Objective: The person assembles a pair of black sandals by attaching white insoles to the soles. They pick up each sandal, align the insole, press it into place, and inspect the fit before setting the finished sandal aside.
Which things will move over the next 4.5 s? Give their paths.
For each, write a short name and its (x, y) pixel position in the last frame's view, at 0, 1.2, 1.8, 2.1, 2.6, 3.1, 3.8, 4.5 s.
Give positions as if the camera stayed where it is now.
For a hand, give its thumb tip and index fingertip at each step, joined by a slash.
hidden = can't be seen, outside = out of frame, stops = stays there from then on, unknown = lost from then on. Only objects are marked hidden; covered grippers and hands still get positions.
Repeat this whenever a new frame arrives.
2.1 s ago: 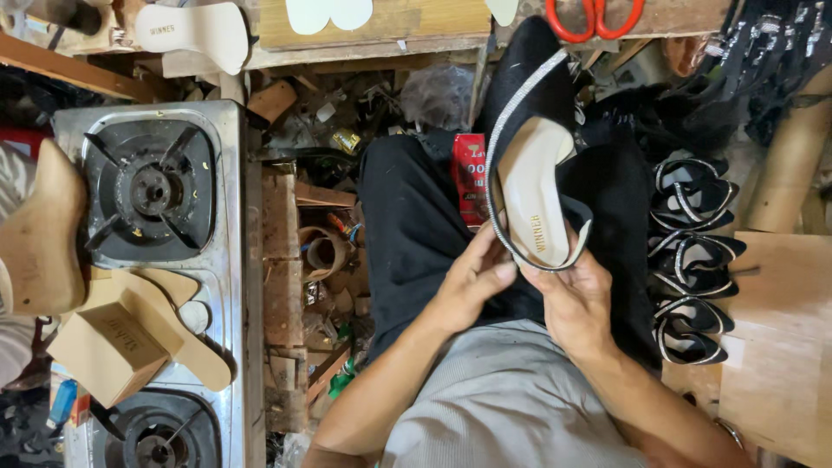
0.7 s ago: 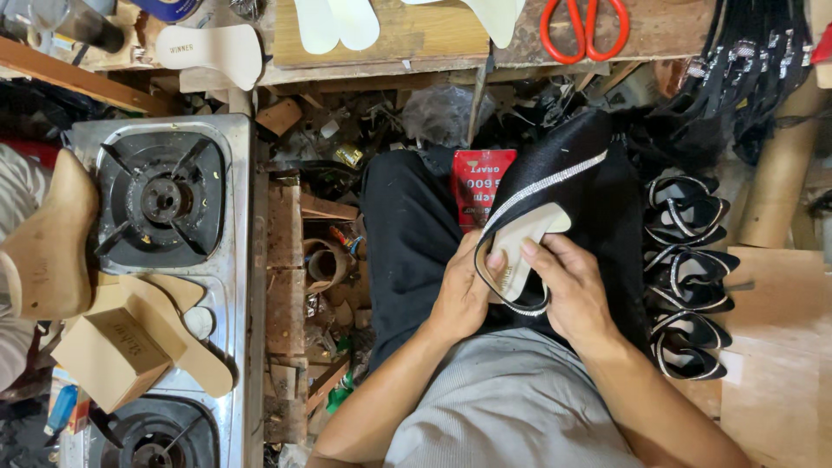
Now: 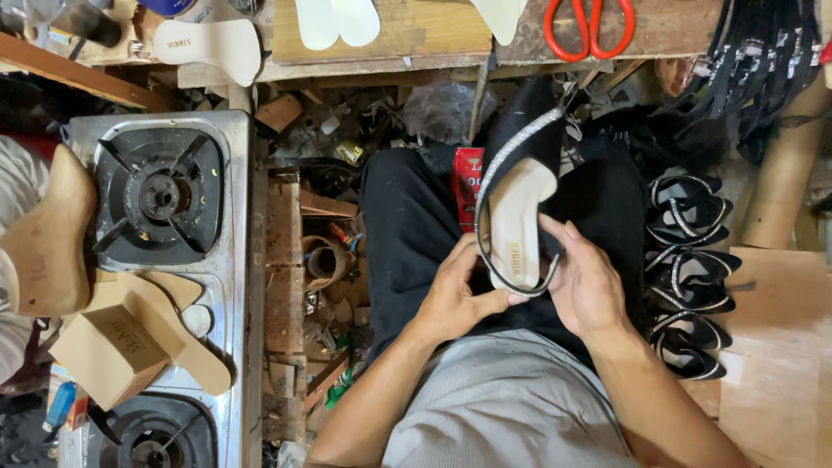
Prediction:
black pointed sandal with rhinestone strap: (520, 189) (518, 194) (527, 220) (532, 221) (472, 267) (482, 275) (481, 205) (501, 174)
left hand: (520, 299)/(508, 245) (487, 238)/(486, 207) (491, 250)/(495, 240) (507, 295)/(502, 241) (418, 211)/(436, 196) (464, 218)/(463, 211) (394, 198)/(402, 178) (471, 238)/(478, 212)
right hand: (569, 234)/(534, 218) (516, 256)/(505, 241) (539, 240)/(523, 221) (556, 232)/(551, 213) (543, 265)/(519, 253) (528, 282)/(502, 256) (604, 234)/(564, 243) (529, 242)/(512, 215)

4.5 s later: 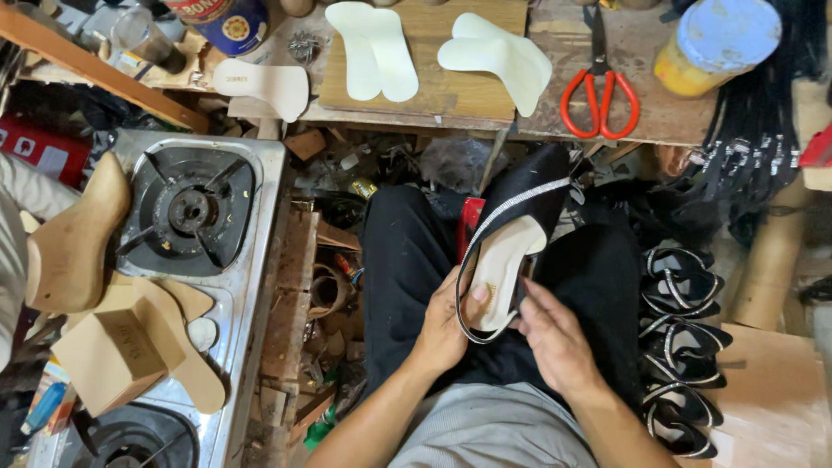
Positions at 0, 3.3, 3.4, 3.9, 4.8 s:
black pointed sandal with rhinestone strap: hidden hidden hidden outside (531, 339)
left hand: (484, 291)/(490, 269) (432, 163)/(434, 157) (438, 164)/(440, 157) (425, 174)/(427, 165) (533, 335)/(548, 293)
right hand: (530, 299)/(516, 274) outside outside outside (629, 305)/(644, 273)

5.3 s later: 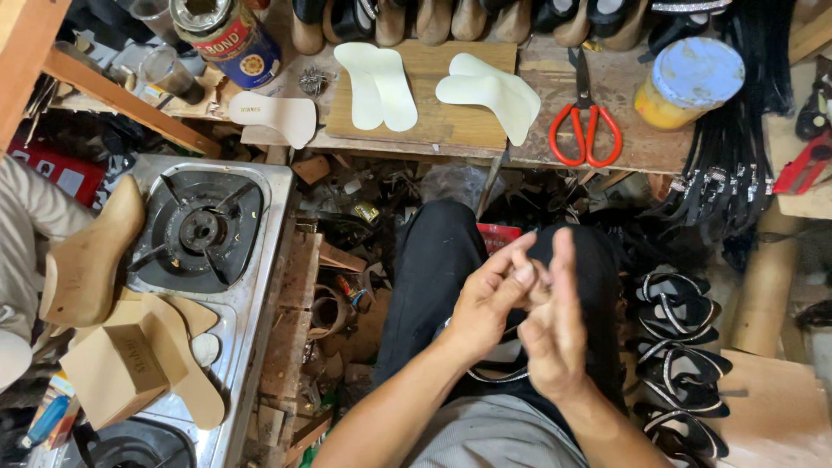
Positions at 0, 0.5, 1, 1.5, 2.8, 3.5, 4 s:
cream insole stamped WINNER: hidden hidden hidden hidden (241, 323) (423, 297) (483, 276)
left hand: (525, 275)/(536, 245) (469, 268)/(503, 292) (423, 228)/(435, 272) (293, 182)/(314, 179) (234, 373)/(250, 302) (397, 308)/(407, 294) (463, 288)/(478, 281)
right hand: (535, 324)/(561, 250) (547, 384)/(555, 280) (488, 340)/(489, 283) (541, 328)/(540, 310) (419, 341)/(433, 291) (481, 315)/(448, 299) (492, 316)/(504, 271)

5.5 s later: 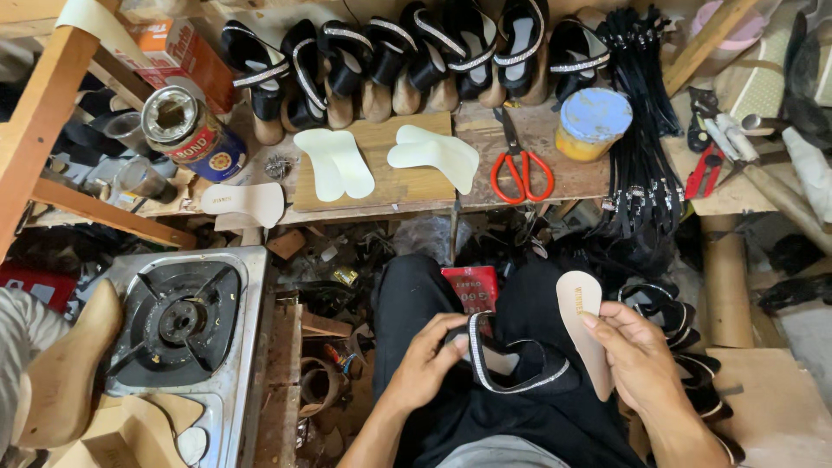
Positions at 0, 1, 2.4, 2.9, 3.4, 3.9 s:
cream insole stamped WINNER: (586, 331) (560, 347) (516, 361) (514, 358) stops
left hand: (464, 344)/(472, 323) (489, 329)/(484, 303) (507, 353)/(490, 298) (501, 344)/(492, 303) (493, 332)/(491, 304) (491, 336)/(490, 308)
right hand: (591, 322)/(583, 312) (560, 339)/(554, 334) (520, 344)/(518, 341) (516, 339)/(514, 338) stops

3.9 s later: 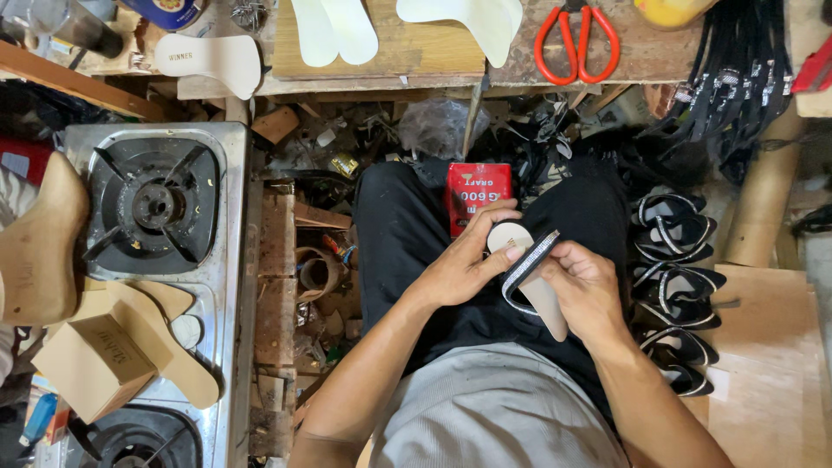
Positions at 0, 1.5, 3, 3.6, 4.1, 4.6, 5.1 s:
black pointed sandal with rhinestone strap: (525, 270) (514, 276) (490, 297) (478, 302) (475, 296) (461, 190) (485, 186)
cream insole stamped WINNER: (530, 281) (523, 291) (495, 302) (489, 311) (481, 295) (467, 221) (492, 218)
left hand: (516, 252)/(517, 216) (503, 252)/(509, 227) (468, 281)/(468, 272) (458, 286)/(459, 277) (446, 281)/(454, 280) (465, 263)/(467, 241) (483, 265)/(484, 241)
right hand: (540, 260)/(534, 256) (528, 269)/(524, 264) (512, 293)/(516, 289) (502, 300)/(507, 298) (518, 276)/(521, 261) (496, 286)/(499, 256) (502, 275)/(501, 250)

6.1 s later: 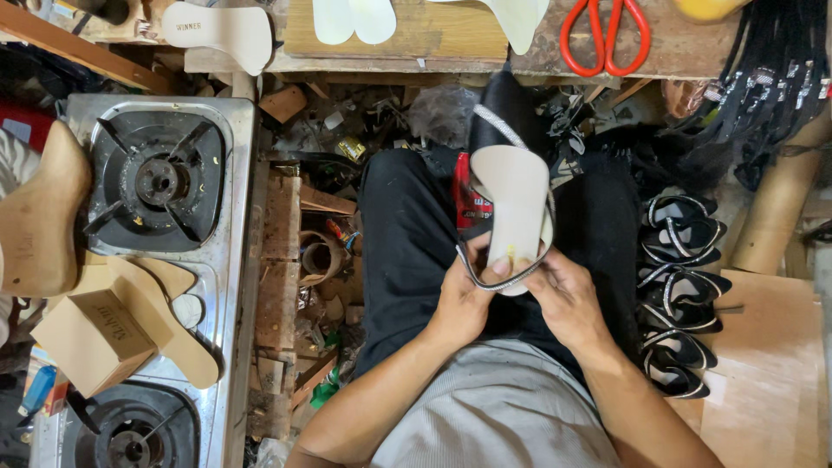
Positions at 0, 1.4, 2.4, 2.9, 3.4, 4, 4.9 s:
black pointed sandal with rhinestone strap: (507, 182) (495, 233) (469, 198) (523, 168) (529, 171) (482, 213) (502, 263)
cream insole stamped WINNER: (515, 212) (500, 266) (486, 230) (521, 200) (524, 201) (487, 243) (508, 300)
left hand: (503, 264)/(503, 234) (497, 266)/(498, 269) (462, 236)/(476, 229) (511, 268)/(503, 219) (505, 258)/(505, 228) (484, 248)/(479, 215) (498, 268)/(487, 257)
right hand: (523, 268)/(516, 250) (517, 270)/(515, 261) (514, 266)/(505, 248) (530, 252)/(521, 232) (517, 268)/(517, 238) (534, 285)/(521, 247) (515, 270)/(518, 257)

